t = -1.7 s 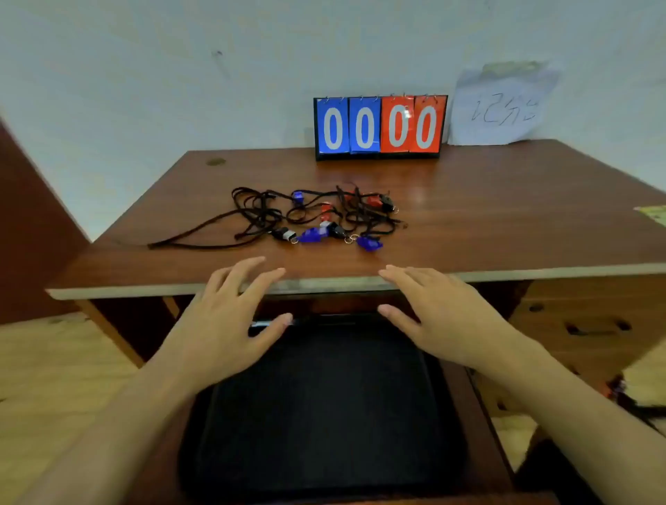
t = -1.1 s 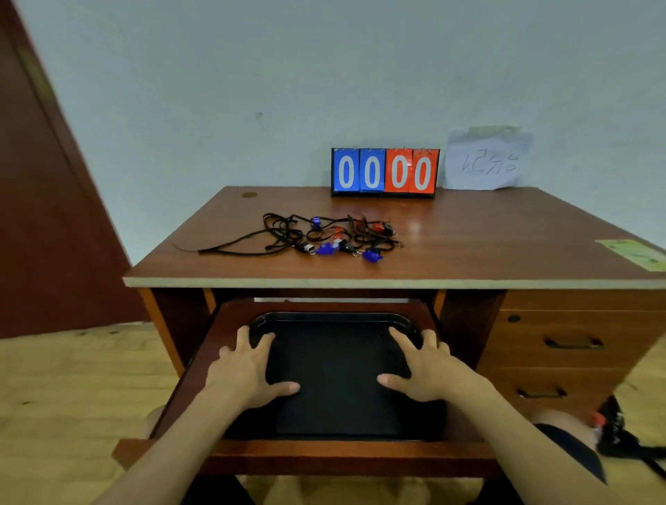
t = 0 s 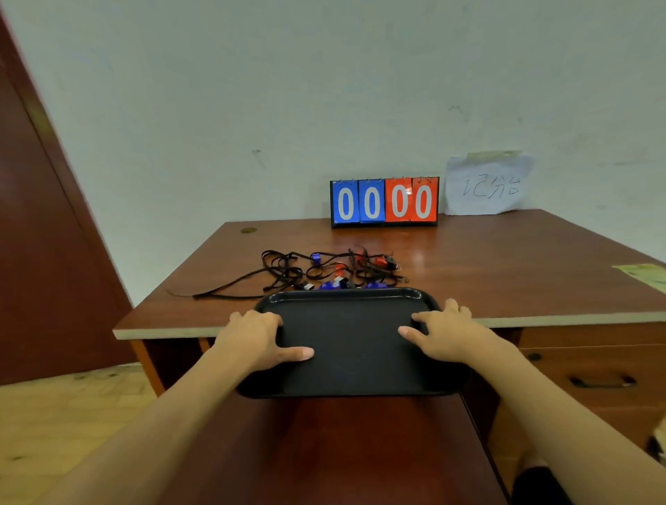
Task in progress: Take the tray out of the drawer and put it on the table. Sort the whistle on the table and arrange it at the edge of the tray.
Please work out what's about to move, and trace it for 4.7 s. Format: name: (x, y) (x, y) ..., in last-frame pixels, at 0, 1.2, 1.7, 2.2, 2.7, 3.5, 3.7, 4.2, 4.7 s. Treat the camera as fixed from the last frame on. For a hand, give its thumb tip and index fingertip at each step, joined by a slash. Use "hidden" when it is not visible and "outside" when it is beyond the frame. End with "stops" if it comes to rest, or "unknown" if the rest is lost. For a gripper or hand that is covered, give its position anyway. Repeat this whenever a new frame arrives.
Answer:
black plastic tray: (352, 344) (339, 306) stops
black whistle with gray tip: (304, 286) (304, 286) (300, 277) (295, 268) (290, 257) (290, 270) (290, 268) stops
black whistle with gray tip: (342, 282) (342, 282) (344, 259) (344, 263) (346, 252) (305, 263) (302, 269) (300, 267) (298, 265)
left hand: (319, 354)/(278, 332) (308, 257)/(300, 259) (310, 261)/(322, 253) (307, 247)/(320, 232) (288, 247)/(296, 244) (293, 261)/(296, 261) stops
right hand: (401, 327)/(415, 313) (392, 294)/(401, 275) (339, 253)/(341, 243) (338, 254)/(337, 247) (339, 256)/(340, 239) (302, 261)/(302, 250) (301, 268)/(300, 260) (300, 267)/(300, 261) (299, 263)/(301, 256)

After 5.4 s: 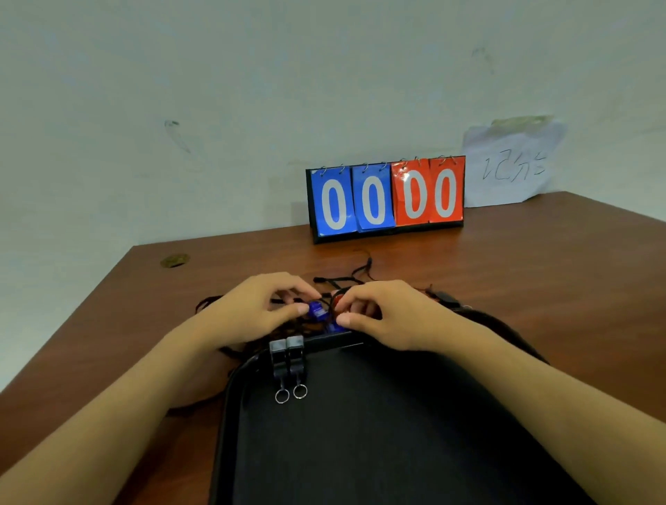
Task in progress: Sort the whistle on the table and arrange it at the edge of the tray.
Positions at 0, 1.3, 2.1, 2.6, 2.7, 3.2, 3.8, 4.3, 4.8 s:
blue whistle: (317, 310) (306, 311) (314, 333) (315, 356) stops
blue whistle: (335, 327) (360, 293) (358, 294) (356, 295) (357, 297) (354, 268) (337, 351) (330, 355) (330, 354)
left hand: (305, 309)/(321, 298) (313, 313)/(303, 296) (323, 322)/(325, 298) (327, 338)/(324, 332) (327, 338)/(324, 334) (321, 318)/(320, 330) (310, 307)/(314, 327) (311, 307)/(316, 328) (324, 288)/(334, 288)
right hand: (339, 320)/(334, 312) (343, 302)/(350, 275) (344, 302)/(344, 280) (342, 305)/(343, 282) (340, 307)/(345, 279) (346, 276)/(338, 248) (331, 347)/(330, 328) (322, 346)/(319, 327) (420, 291)/(413, 287)

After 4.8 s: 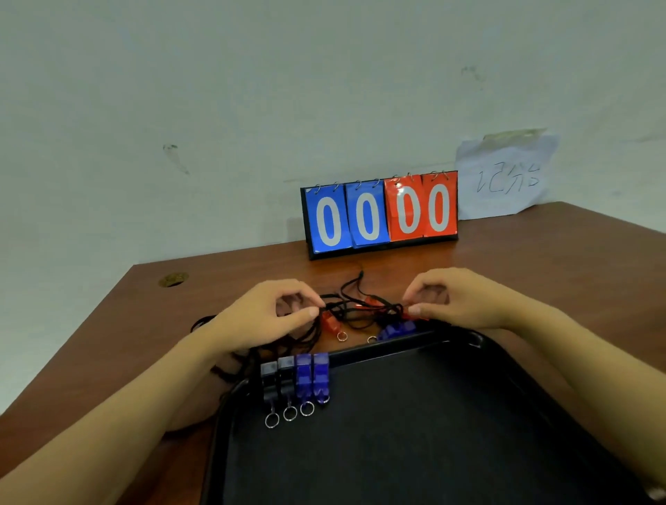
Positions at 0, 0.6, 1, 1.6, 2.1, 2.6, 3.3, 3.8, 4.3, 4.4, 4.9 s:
red whistle: (332, 323) (325, 323) (324, 323) (322, 322) (319, 319) (321, 284) (338, 347) (337, 366) stops
all-black whistle: (432, 315) (431, 311) (436, 308) (439, 285) (366, 296) (364, 327) (366, 329) (368, 324) (367, 349) (364, 348) (362, 356)
left hand: (315, 308)/(326, 308) (308, 318)/(329, 304) (307, 318)/(335, 307) (315, 325)/(337, 310) (321, 325)/(331, 306) (320, 292)/(333, 264) (342, 334)/(346, 323) (344, 353)/(348, 344) (342, 358)/(345, 347) stops
right hand: (411, 310)/(404, 305) (424, 313)/(413, 297) (432, 312)/(422, 296) (438, 293)/(433, 279) (371, 303)/(362, 289) (365, 323)/(356, 307) (367, 327)/(359, 308) (369, 325)/(361, 301) (372, 343)/(360, 321) (366, 346)/(358, 326) (360, 351)/(355, 334)

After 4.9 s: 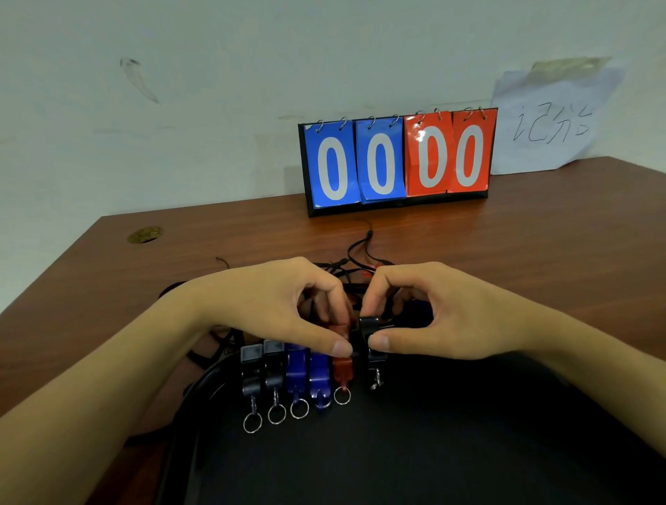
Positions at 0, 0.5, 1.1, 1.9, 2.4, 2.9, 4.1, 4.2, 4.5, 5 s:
all-black whistle: (373, 342) (364, 349) (365, 358) stops
red whistle: (383, 273) (383, 273) (383, 273) (372, 280) (370, 274) (350, 257) (389, 344) (387, 343) (382, 345) (381, 351)
red whistle: (440, 282) (440, 282) (440, 282) (417, 278) (417, 277) (409, 267) (426, 233) (426, 234) (422, 235) (414, 340)
left hand: (348, 348)/(350, 328) (350, 349)/(352, 324) (347, 276)/(369, 262) (350, 277)/(369, 285) (343, 285)/(366, 288) (331, 262)/(339, 253) (395, 335)/(398, 312) (393, 334)/(395, 312) (391, 336)/(391, 316) (387, 339)/(386, 320)
right hand: (371, 338)/(366, 314) (364, 346)/(356, 319) (425, 242)/(417, 243) (404, 277)/(378, 259) (409, 284)/(397, 268) (410, 271)/(399, 260) (417, 242)/(420, 217) (416, 243)/(421, 214) (415, 242)/(412, 224) (412, 333)/(395, 314)

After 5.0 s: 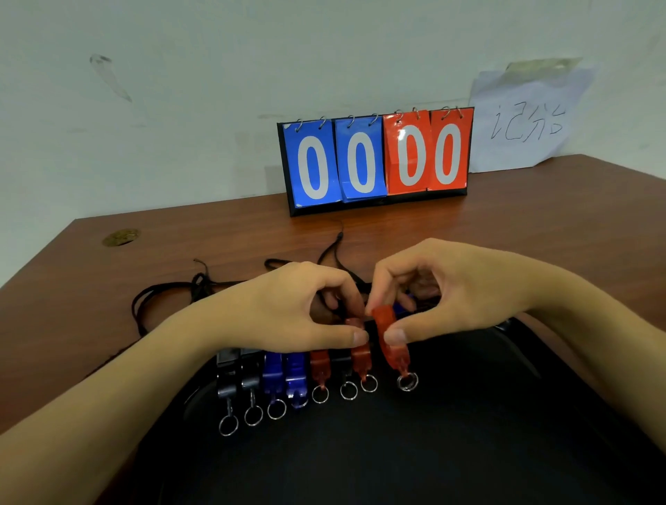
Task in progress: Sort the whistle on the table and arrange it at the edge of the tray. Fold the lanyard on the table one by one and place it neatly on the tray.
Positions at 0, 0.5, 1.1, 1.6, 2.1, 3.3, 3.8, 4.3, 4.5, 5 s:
blue whistle: (404, 306) (404, 306) (393, 305) (389, 285) (393, 248) (402, 340) stops
black lanyard: (414, 292) (414, 292) (414, 292) (414, 292) (414, 292) (414, 292) (414, 292) (387, 236) (339, 245) (322, 244)
left hand: (364, 336)/(363, 317) (363, 336)/(363, 324) (329, 287)/(339, 288) (314, 291)/(327, 291) (314, 291)/(327, 292) (312, 297)/(327, 298) (312, 295)/(327, 294) (325, 254)/(333, 231) (320, 238)/(331, 214) (306, 242)/(320, 241)
right hand: (387, 330)/(371, 311) (374, 339)/(360, 317) (395, 302)/(383, 293) (390, 290)/(376, 274) (397, 253)/(387, 226) (398, 336)/(388, 310) (458, 284)/(457, 274) (392, 190)/(390, 194) (332, 221)/(328, 223) (343, 249)/(322, 218)

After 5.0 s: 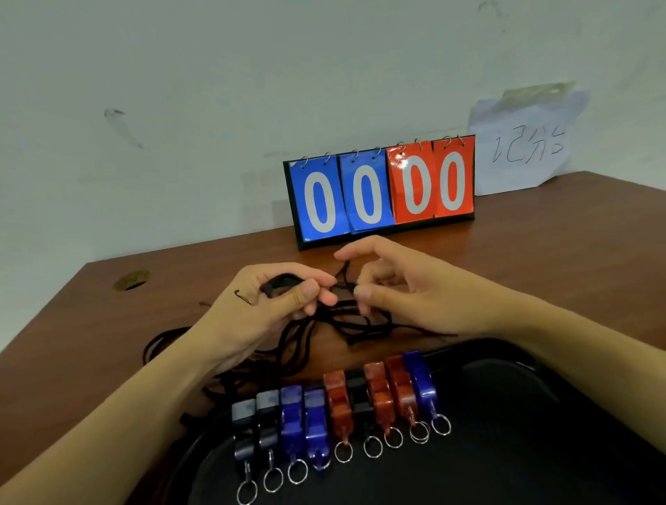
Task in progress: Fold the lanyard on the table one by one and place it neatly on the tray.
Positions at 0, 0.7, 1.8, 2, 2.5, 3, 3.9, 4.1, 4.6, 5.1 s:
black lanyard: (338, 292) (342, 270) (324, 286) (337, 293) (353, 279) (355, 248) outside outside stops
black lanyard: (170, 344) (170, 344) (170, 344) (170, 344) (170, 344) (170, 344) (170, 344) (170, 344) (170, 344) (154, 414)
left hand: (320, 287)/(334, 283) (256, 260)/(268, 273) (296, 294)/(312, 302) (313, 296)/(324, 308) (312, 300)/(327, 302) (284, 264)/(267, 242) outside outside outside/(37, 484) (113, 465)/(112, 482)
right hand: (358, 291)/(334, 259) (416, 225)/(402, 225) (366, 302)/(347, 261) (361, 317)/(331, 261) (378, 263)/(361, 245) (409, 231)/(401, 221) (499, 461)/(466, 442) (506, 487)/(466, 449) outside outside/(411, 469)

